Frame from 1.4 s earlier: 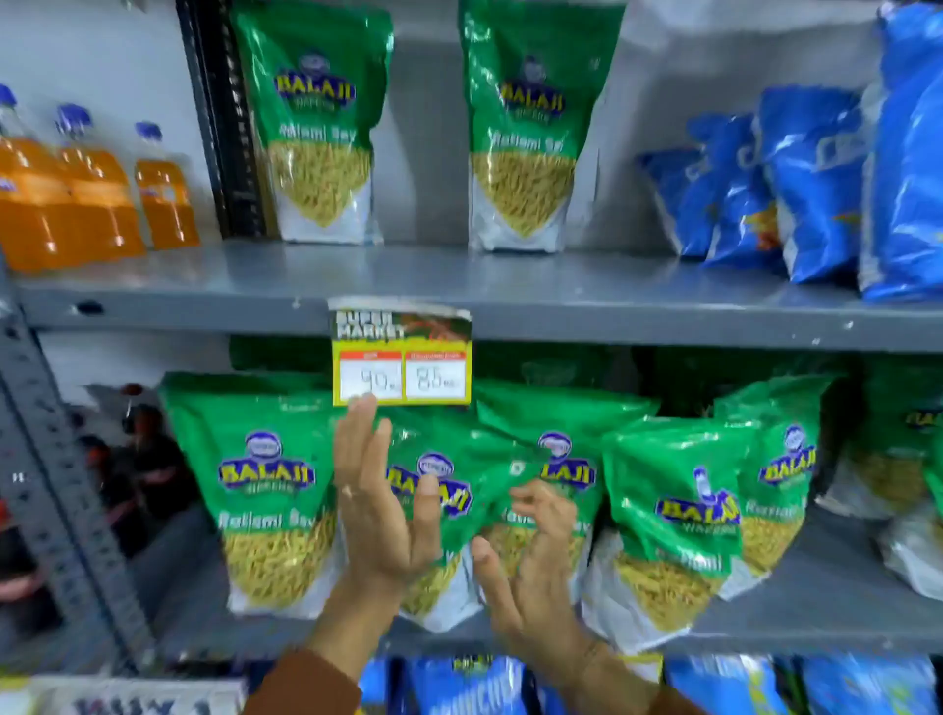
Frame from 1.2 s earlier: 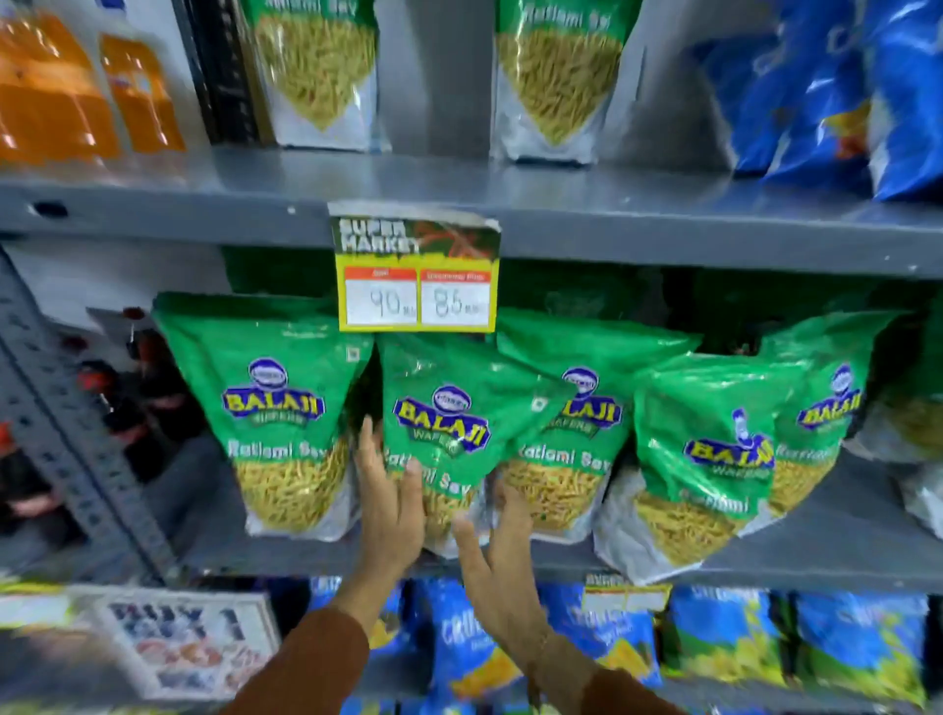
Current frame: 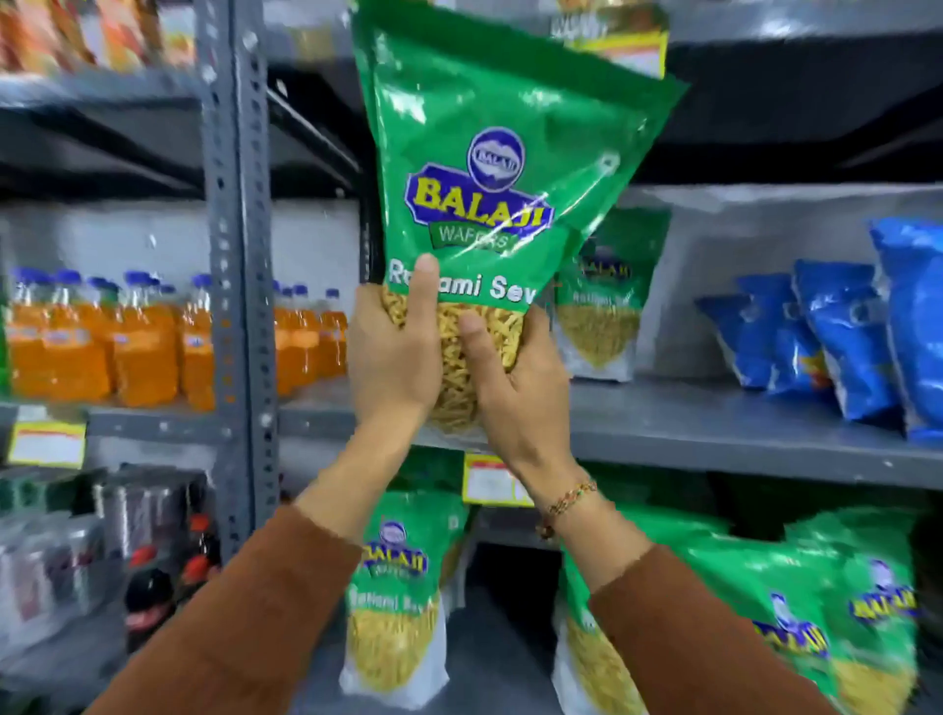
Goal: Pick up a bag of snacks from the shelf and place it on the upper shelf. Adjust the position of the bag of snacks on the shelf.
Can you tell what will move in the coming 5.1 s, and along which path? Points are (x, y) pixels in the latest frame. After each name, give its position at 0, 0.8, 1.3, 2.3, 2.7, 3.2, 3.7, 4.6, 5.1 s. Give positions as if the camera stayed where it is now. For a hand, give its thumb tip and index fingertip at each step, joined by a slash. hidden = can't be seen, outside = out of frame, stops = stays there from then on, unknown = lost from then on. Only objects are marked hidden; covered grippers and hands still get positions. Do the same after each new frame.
green Balaji Ratlami Sev bag: (479, 221) (434, 281) (426, 374) stops
green Balaji Ratlami Sev bag: (759, 627) (759, 627) (759, 627) (821, 646) (817, 248) (663, 297) (653, 385) stops
green Balaji Ratlami Sev bag: (604, 619) (604, 619) (604, 619) (604, 619) (604, 619) (604, 619) (604, 619) (604, 619) (629, 595)
left hand: (425, 259)/(424, 275) (393, 283)/(371, 295) (656, 640)/(643, 600) (808, 694)/(793, 662) (761, 286)/(751, 296) (630, 296)/(624, 317) (420, 539)/(411, 507) (371, 607)/(346, 585) (592, 623)/(575, 604)
right hand: (462, 315)/(483, 296) (425, 306)/(431, 290) (765, 659)/(819, 660) outside/(871, 691) (899, 310)/(840, 300) (693, 303)/(685, 320) (523, 544)/(524, 541) (428, 612)/(480, 579) (642, 622)/(679, 606)

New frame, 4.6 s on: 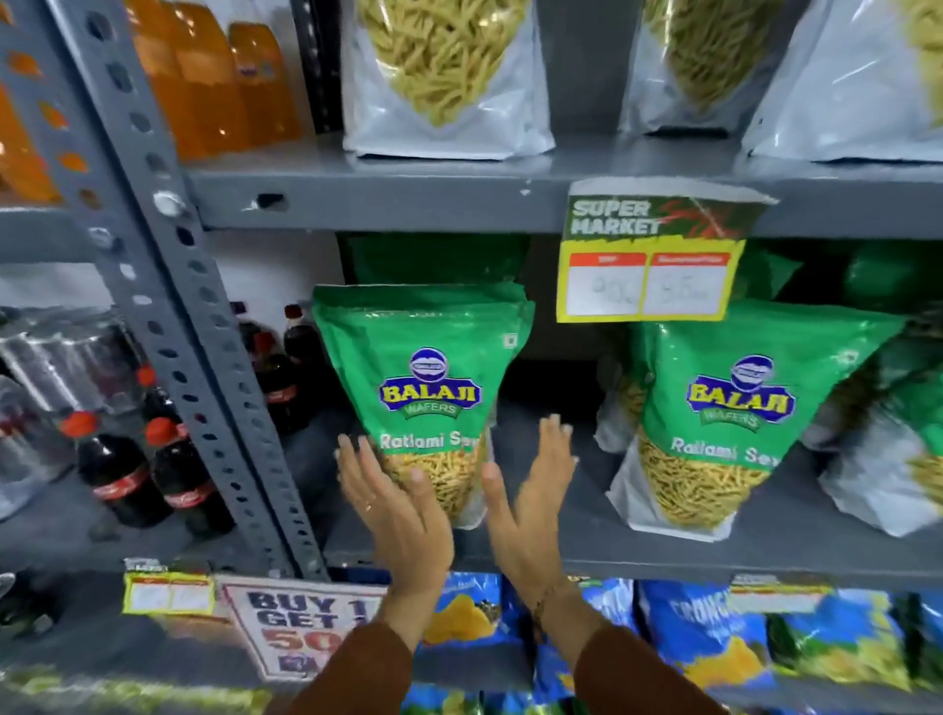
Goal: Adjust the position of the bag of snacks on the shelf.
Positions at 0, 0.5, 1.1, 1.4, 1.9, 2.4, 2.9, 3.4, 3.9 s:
green Balaji Ratlami Sev bag: (729, 417) (725, 411) (710, 420) (720, 419) stops
green Balaji Ratlami Sev bag: (899, 450) (899, 450) (899, 450) (899, 450) (919, 402) outside outside stops
left hand: (410, 460)/(366, 433) (687, 449)/(645, 424) (686, 466)/(641, 449) (827, 506)/(784, 443) outside/(889, 420) (942, 446)/(906, 443) outside outside outside
right hand: (487, 460)/(540, 411) (750, 443)/(764, 415) (745, 464)/(726, 429) (880, 499)/(931, 439) outside/(925, 412) outside outside outside outside

